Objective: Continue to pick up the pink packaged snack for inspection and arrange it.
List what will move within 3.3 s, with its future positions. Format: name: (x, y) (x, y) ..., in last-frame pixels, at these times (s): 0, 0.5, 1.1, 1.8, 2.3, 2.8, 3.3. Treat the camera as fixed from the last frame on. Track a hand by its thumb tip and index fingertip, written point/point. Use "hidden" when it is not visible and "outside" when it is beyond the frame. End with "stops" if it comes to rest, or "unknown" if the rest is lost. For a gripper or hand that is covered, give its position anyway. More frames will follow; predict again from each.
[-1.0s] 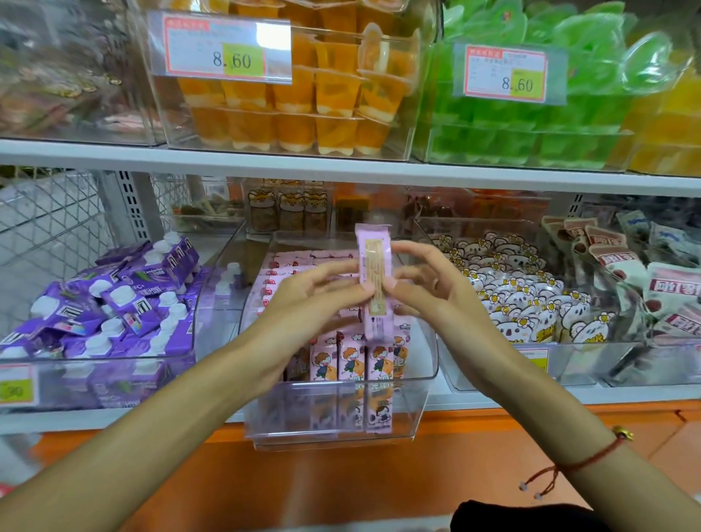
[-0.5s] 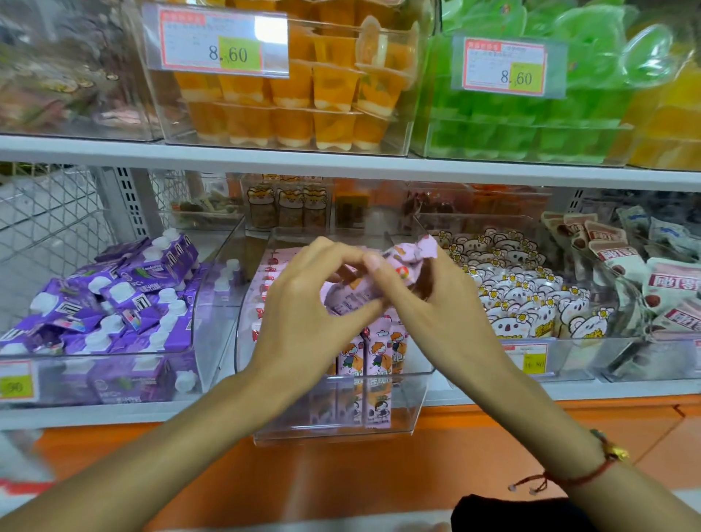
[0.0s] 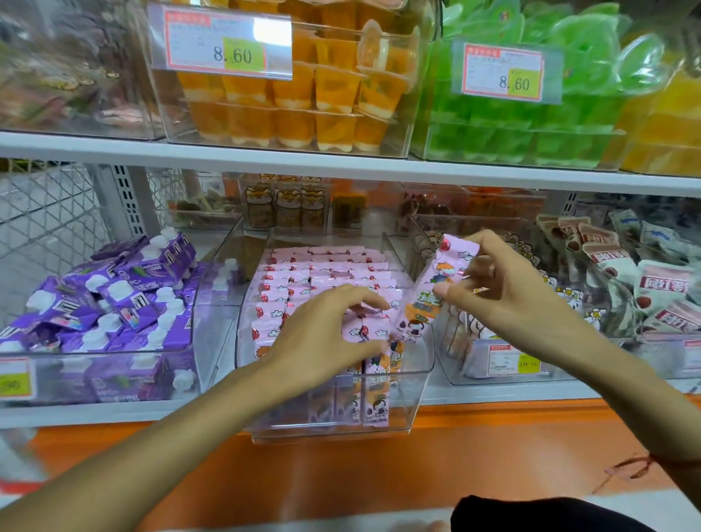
pink snack packet: (434, 287) (401, 349) (390, 344) (390, 344) (390, 344) (390, 344) (383, 319)
clear plastic bin of pink snacks: (333, 342) (333, 342) (330, 336) (333, 301) (325, 313) stops
left hand: (393, 341)/(393, 308) (378, 329)/(381, 300) (257, 318)/(272, 309) (267, 278)/(280, 262) (257, 295)/(278, 277) (356, 290)/(361, 270) (390, 297)/(388, 287)
right hand: (431, 283)/(448, 264) (391, 342)/(395, 318) (390, 434)/(380, 397) (376, 341)/(376, 323) (399, 302)/(401, 284) (397, 297)/(394, 282) (403, 301)/(394, 288)

